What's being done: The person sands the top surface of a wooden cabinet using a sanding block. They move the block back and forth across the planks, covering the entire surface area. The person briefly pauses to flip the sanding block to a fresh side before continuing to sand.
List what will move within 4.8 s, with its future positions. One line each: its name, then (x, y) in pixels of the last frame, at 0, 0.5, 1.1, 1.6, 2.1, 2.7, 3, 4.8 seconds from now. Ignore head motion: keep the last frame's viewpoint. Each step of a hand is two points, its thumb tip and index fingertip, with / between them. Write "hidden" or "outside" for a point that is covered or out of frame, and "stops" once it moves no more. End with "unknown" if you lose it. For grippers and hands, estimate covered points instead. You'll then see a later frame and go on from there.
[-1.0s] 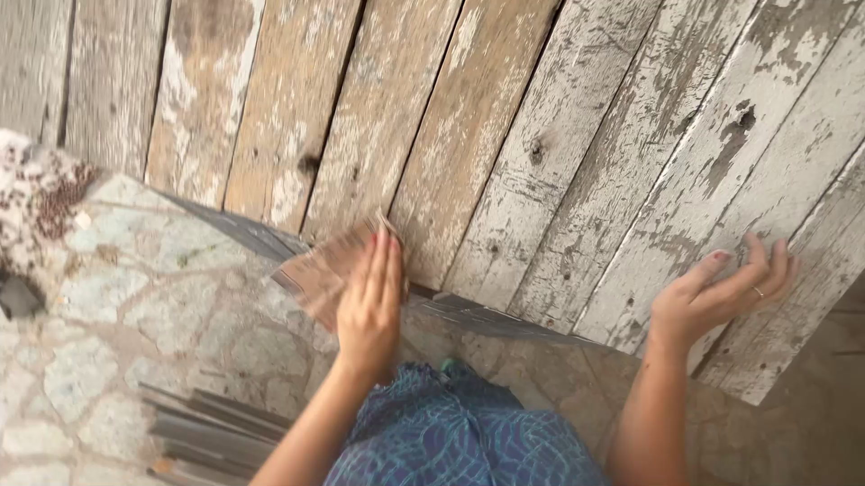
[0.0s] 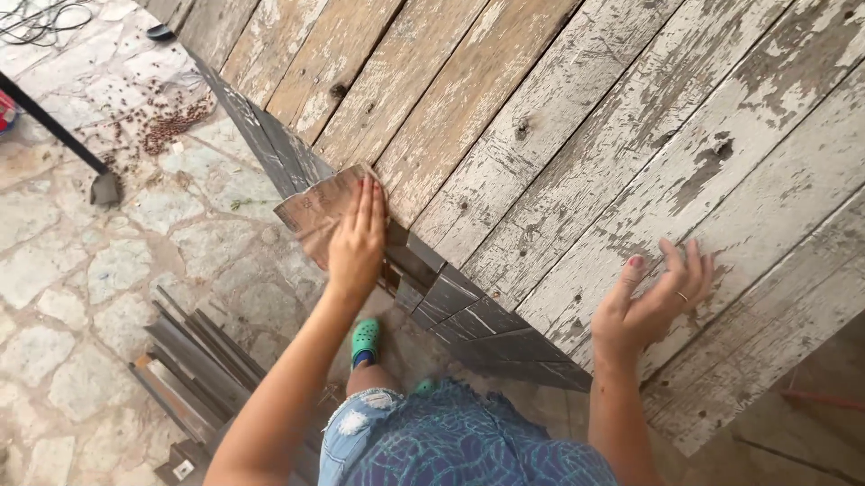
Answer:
reddish-brown sandpaper sheet: (324, 216) (349, 216) (331, 196) (251, 175) (468, 277) (455, 281) (467, 197) (384, 167)
left hand: (357, 228)/(380, 191) (367, 225)/(397, 194) (359, 210)/(389, 172) (268, 190)/(283, 158) (463, 281)/(466, 276) (452, 290)/(458, 297) (421, 279)/(431, 255) (276, 301)/(262, 265)
right hand: (642, 263)/(663, 244) (641, 259)/(670, 245) (630, 253)/(665, 245) (629, 259)/(669, 251) (492, 267)/(453, 260) (466, 274)/(453, 250) (482, 187)/(489, 188) (407, 135)/(387, 127)

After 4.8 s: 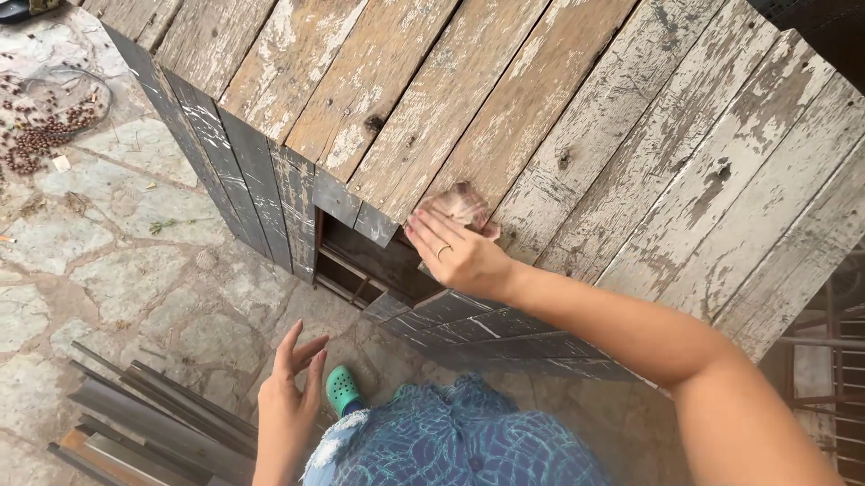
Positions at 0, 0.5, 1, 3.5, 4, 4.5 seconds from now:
reddish-brown sandpaper sheet: (459, 213) (494, 206) (515, 214) (568, 159) (497, 191) (456, 207)
left hand: (323, 359)/(297, 321) (316, 363)/(286, 326) (327, 356)/(299, 317) (330, 369)/(303, 329) (317, 366)/(291, 326) (304, 365)/(277, 329)
right hand: (476, 178)/(471, 177) (477, 208)/(497, 210) (488, 243)/(469, 233) (562, 200)/(540, 171) (488, 180)/(494, 179) (488, 194)/(464, 172)

